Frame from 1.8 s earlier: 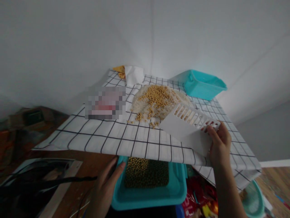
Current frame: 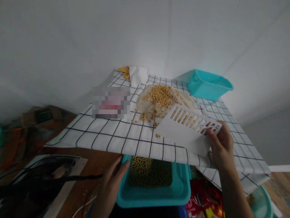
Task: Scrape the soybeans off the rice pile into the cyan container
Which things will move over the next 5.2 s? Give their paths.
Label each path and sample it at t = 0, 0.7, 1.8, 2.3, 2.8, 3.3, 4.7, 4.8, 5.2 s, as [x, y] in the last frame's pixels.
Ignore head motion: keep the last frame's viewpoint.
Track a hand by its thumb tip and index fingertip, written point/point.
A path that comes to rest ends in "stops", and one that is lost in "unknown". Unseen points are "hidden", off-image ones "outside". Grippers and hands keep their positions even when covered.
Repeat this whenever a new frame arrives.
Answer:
white slotted plastic scraper: [188, 129] [190, 128] [187, 134] [194, 127] [189, 123] [180, 119] [178, 122] [178, 122] [177, 124]
left hand: [123, 168]/[125, 164] [126, 161]/[124, 158] [126, 161]/[126, 157] [127, 161]/[125, 157] [127, 162]/[127, 158] [125, 165]/[124, 161] [124, 162]/[123, 159] [125, 162]/[124, 159] [126, 161]/[125, 157]
right hand: [208, 130]/[208, 129] [210, 129]/[211, 129] [208, 132]/[209, 132] [215, 127]/[214, 130] [207, 123]/[205, 123] [199, 115]/[199, 116] [197, 119]/[197, 118] [197, 119]/[197, 117] [196, 120]/[197, 120]

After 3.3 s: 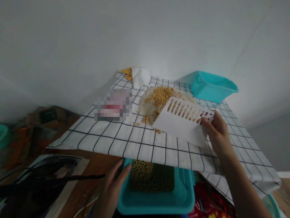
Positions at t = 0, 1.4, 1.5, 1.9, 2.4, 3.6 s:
white slotted plastic scraper: [183, 121] [182, 124] [181, 124] [180, 127] [179, 128] [175, 136]
right hand: [203, 118]/[203, 119] [202, 122]/[201, 121] [201, 122]/[201, 120] [200, 123]/[201, 123] [200, 124]/[200, 124] [196, 130]/[195, 130]

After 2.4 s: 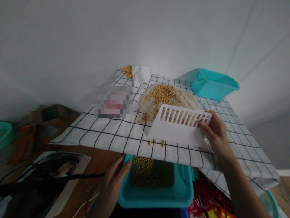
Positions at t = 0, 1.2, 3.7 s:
white slotted plastic scraper: [179, 125] [175, 133] [178, 82]
right hand: [199, 121]/[199, 121] [195, 127]/[195, 127] [188, 80]/[189, 74]

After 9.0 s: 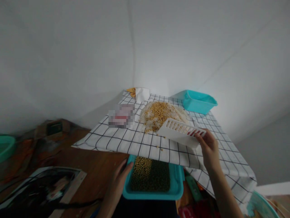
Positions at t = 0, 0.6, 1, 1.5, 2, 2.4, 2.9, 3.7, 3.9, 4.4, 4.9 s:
white slotted plastic scraper: [180, 133] [178, 138] [175, 153] [177, 124] [174, 124] [178, 129] [178, 138] [197, 141] [196, 141] [189, 144] [188, 135]
cyan plastic container with beans: [154, 178] [155, 178] [153, 178] [153, 178] [153, 181] [152, 182] [152, 182] [152, 183] [151, 184] [151, 182] hidden
left hand: [132, 161]/[130, 161] [133, 160]/[132, 160] [132, 160]/[132, 159] [133, 162]/[131, 161] [130, 163]/[129, 162] [129, 165]/[128, 163] [130, 163]/[130, 160] [128, 165]/[127, 163] [126, 168]/[126, 165] [128, 164]/[128, 162] unknown
right hand: [195, 134]/[195, 134] [192, 143]/[192, 141] [193, 151]/[192, 149] [190, 129]/[190, 129] [188, 127]/[188, 128] [192, 133]/[193, 134] [192, 143]/[193, 141] [213, 148]/[214, 148] [211, 148]/[213, 148] [205, 152]/[206, 151] [202, 142]/[205, 142]

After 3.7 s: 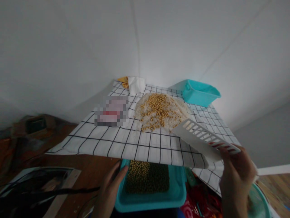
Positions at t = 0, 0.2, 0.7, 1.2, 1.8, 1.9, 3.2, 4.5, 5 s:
white slotted plastic scraper: [203, 139] [202, 140] [194, 143] [193, 134] [190, 125] [193, 124] [198, 152] [188, 147] [181, 161]
right hand: [222, 148]/[222, 147] [221, 148]/[222, 147] [214, 153]/[214, 151] [212, 143]/[213, 142] [208, 132]/[207, 132] [211, 132]/[210, 132] [217, 165]/[219, 162] [206, 159]/[208, 155] [204, 170]/[205, 163]

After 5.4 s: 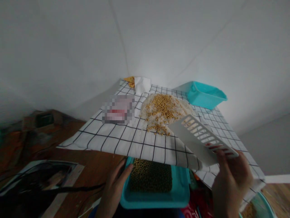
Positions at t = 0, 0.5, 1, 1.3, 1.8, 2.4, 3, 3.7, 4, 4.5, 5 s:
white slotted plastic scraper: [200, 139] [190, 136] [190, 144] [194, 144] [196, 144] [192, 146] [191, 147] [186, 143] [185, 143] [177, 145] [178, 162]
right hand: [218, 151]/[218, 150] [209, 147]/[209, 146] [211, 155]/[211, 153] [214, 155]/[214, 153] [216, 156]/[217, 154] [213, 157]/[214, 155] [210, 158]/[212, 157] [203, 155]/[205, 152] [201, 153]/[202, 151] [196, 153]/[196, 151] [203, 166]/[201, 165]

